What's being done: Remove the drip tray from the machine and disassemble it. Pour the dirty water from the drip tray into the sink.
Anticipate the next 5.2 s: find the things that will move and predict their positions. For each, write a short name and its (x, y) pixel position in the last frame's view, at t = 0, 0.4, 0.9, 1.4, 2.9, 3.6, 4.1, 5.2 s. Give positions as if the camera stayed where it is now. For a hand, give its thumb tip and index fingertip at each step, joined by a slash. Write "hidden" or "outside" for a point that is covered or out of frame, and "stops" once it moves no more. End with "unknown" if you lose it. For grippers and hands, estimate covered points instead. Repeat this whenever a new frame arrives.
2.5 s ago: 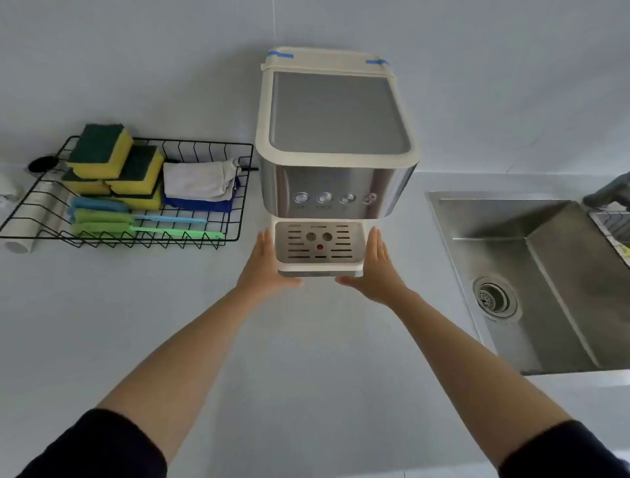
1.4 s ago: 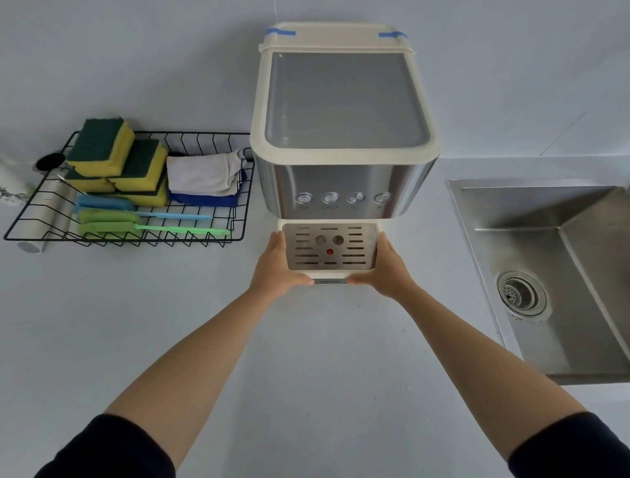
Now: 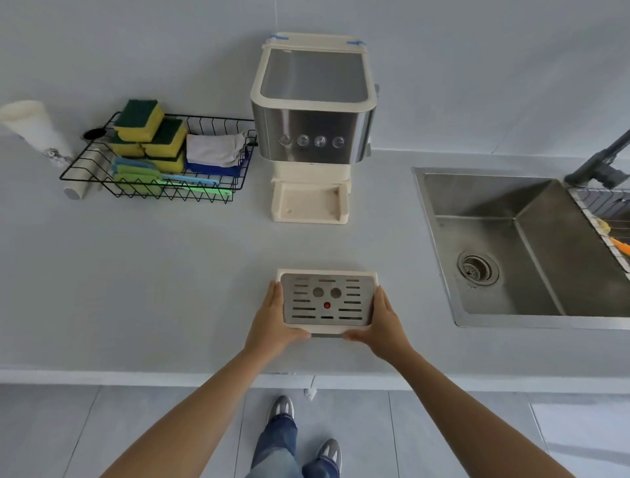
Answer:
slotted metal drip tray cover: (327, 300) (329, 301) (328, 301) (328, 299) (391, 253) stops
left hand: (311, 331)/(277, 276) (316, 333)/(292, 273) (320, 327)/(319, 290) (320, 325)/(317, 290) (389, 265)/(384, 244) (386, 259)/(385, 223) (340, 268)/(325, 213) (304, 329)/(289, 259)
right hand: (340, 335)/(362, 294) (344, 330)/(366, 279) (335, 329)/(334, 296) (335, 327)/(336, 293) (400, 269)/(395, 244) (396, 265)/(398, 224) (372, 279)/(390, 223) (344, 333)/(369, 269)

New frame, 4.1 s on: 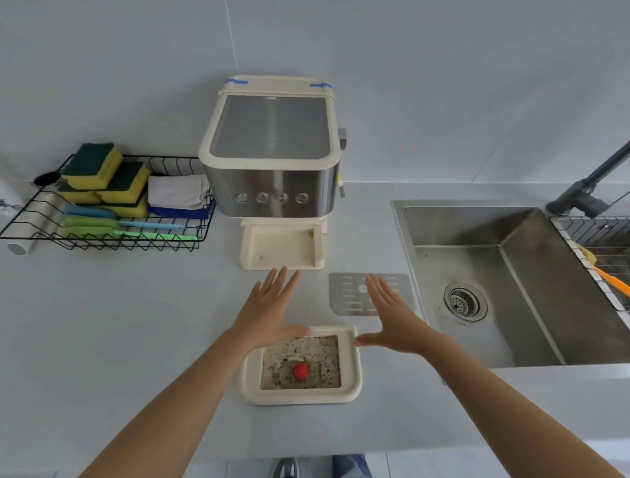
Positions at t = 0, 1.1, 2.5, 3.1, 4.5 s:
cream plastic drip tray with red float: (301, 366) (304, 359) (503, 277) (520, 271) (501, 263)
left hand: (313, 329)/(296, 266) (274, 406)/(256, 320) (513, 309)/(489, 248) (534, 293)/(521, 241) (528, 237)/(498, 207)
right hand: (349, 340)/(367, 273) (320, 405)/(346, 325) (550, 309)/(545, 257) (568, 303)/(555, 261) (537, 286)/(534, 288)

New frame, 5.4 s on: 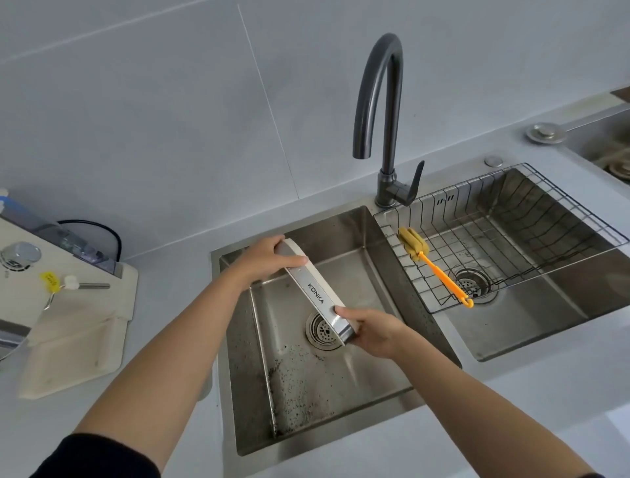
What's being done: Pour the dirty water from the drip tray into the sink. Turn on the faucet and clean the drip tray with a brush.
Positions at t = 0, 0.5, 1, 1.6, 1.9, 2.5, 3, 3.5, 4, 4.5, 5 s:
cream plastic drip tray with red float: (315, 290) (320, 322) (315, 287) (306, 278) (312, 280) (327, 262) (342, 255) (347, 250) (346, 250) (347, 255) (348, 260)
left hand: (307, 259)/(298, 243) (304, 289)/(290, 282) (284, 259)/(269, 263) (258, 266)/(269, 273) (266, 272)/(274, 276) (284, 261)/(291, 264) (296, 256)/(304, 258) (299, 253)/(308, 257) (298, 252)/(306, 256) (300, 256)/(306, 259) (302, 259)/(308, 263)
right hand: (331, 314)/(324, 317) (335, 337)/(328, 341) (335, 311)/(345, 285) (335, 281)/(355, 250) (361, 269)/(372, 257) (380, 226)/(388, 225) (403, 161)/(409, 179) (406, 184)/(408, 186) (415, 180)/(413, 185) (417, 191)/(413, 194) (443, 272)/(443, 276)

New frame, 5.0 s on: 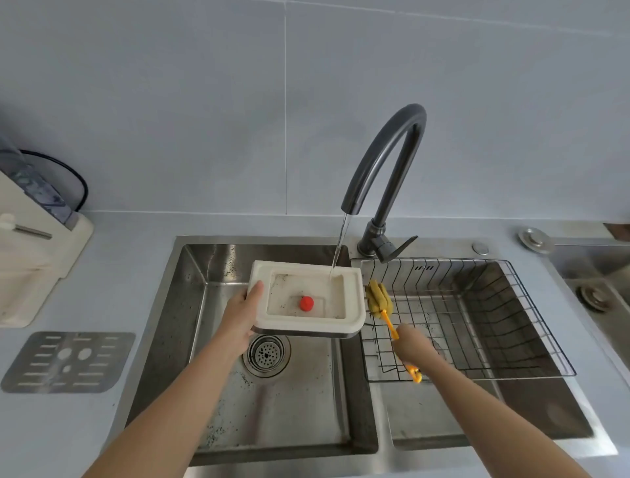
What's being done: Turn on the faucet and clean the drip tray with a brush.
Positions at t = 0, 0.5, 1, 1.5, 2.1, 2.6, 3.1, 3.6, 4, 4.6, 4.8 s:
cream plastic drip tray with red float: (307, 299) (316, 306) (340, 303) (346, 296) (333, 287) (327, 287) (322, 274) (308, 258) (313, 263) (299, 259) (303, 264)
yellow sponge brush with orange handle: (391, 326) (423, 291) (376, 291) (355, 284) (362, 273) (342, 294) (336, 273) (348, 275) (339, 252) (362, 274) (362, 295)
left hand: (261, 281)/(266, 287) (272, 283)/(280, 290) (295, 273)/(304, 280) (306, 261)/(316, 267) (292, 251)/(302, 247) (289, 250)/(297, 248) (283, 241)/(287, 241) (269, 232)/(274, 232) (272, 235)/(278, 237) (258, 235)/(264, 233) (263, 238)/(268, 238)
right hand: (396, 341)/(395, 345) (458, 322)/(448, 318) (440, 340)/(410, 306) (412, 308)/(374, 275) (418, 288)/(384, 266) (400, 295)/(359, 280) (394, 281)/(356, 264) (405, 275)/(365, 262) (389, 259)/(357, 242) (415, 286)/(381, 266) (417, 305)/(379, 285)

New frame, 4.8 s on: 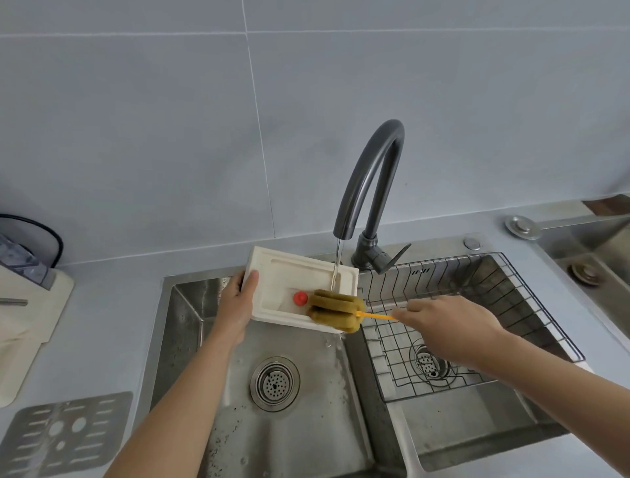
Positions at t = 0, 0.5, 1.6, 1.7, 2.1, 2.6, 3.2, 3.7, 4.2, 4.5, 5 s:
cream plastic drip tray with red float: (300, 290) (348, 306) (372, 289) (374, 288) (340, 273) (334, 298) (317, 282) (300, 283) (282, 298) (295, 304) (305, 311)
yellow sponge brush with orange handle: (366, 315) (410, 290) (381, 330) (383, 333) (398, 340) (358, 293) (369, 280) (373, 307) (415, 312) (428, 322) (405, 330)
left hand: (255, 270)/(261, 269) (296, 278)/(311, 284) unknown
right hand: (423, 318)/(381, 302) (463, 305)/(438, 289) (479, 397)/(426, 355) (478, 393)/(427, 355) (475, 391)/(438, 354) (416, 295)/(375, 277) (428, 291)/(391, 270) (430, 312)/(390, 289) (458, 338)/(439, 329) (447, 343)/(440, 345) (418, 353)/(415, 354)

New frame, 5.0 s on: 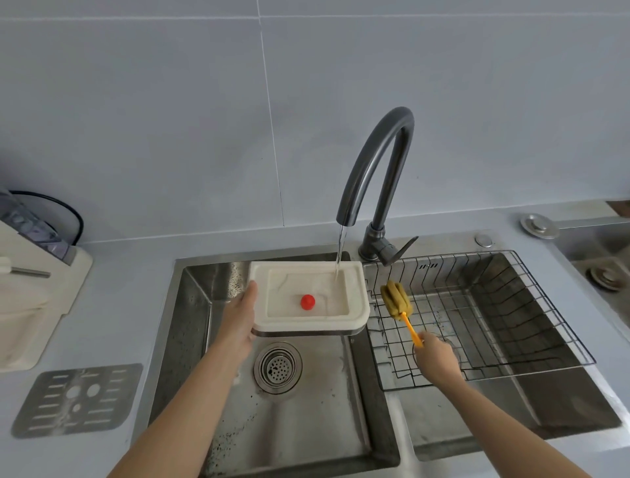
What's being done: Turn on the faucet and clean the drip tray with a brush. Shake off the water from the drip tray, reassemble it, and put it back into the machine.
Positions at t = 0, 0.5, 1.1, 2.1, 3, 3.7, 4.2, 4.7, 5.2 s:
cream plastic drip tray with red float: (308, 298) (315, 299) (309, 293) (285, 313) (270, 319) (275, 334) (278, 355) (287, 368) (287, 359)
left hand: (255, 281)/(267, 286) (260, 283)/(271, 289) (254, 281)/(266, 286) (227, 295)/(243, 302) (246, 338)/(237, 294) (262, 313)/(250, 318) (262, 331)/(252, 336) (270, 347)/(257, 351) (267, 345)/(261, 349)
right hand: (420, 346)/(417, 347) (373, 258)/(385, 246) (397, 213)/(403, 231) (309, 363)/(332, 272) (294, 351)/(286, 315) (294, 337)/(290, 346) (299, 341)/(293, 356) (304, 354)/(302, 369) (307, 348)/(306, 361)

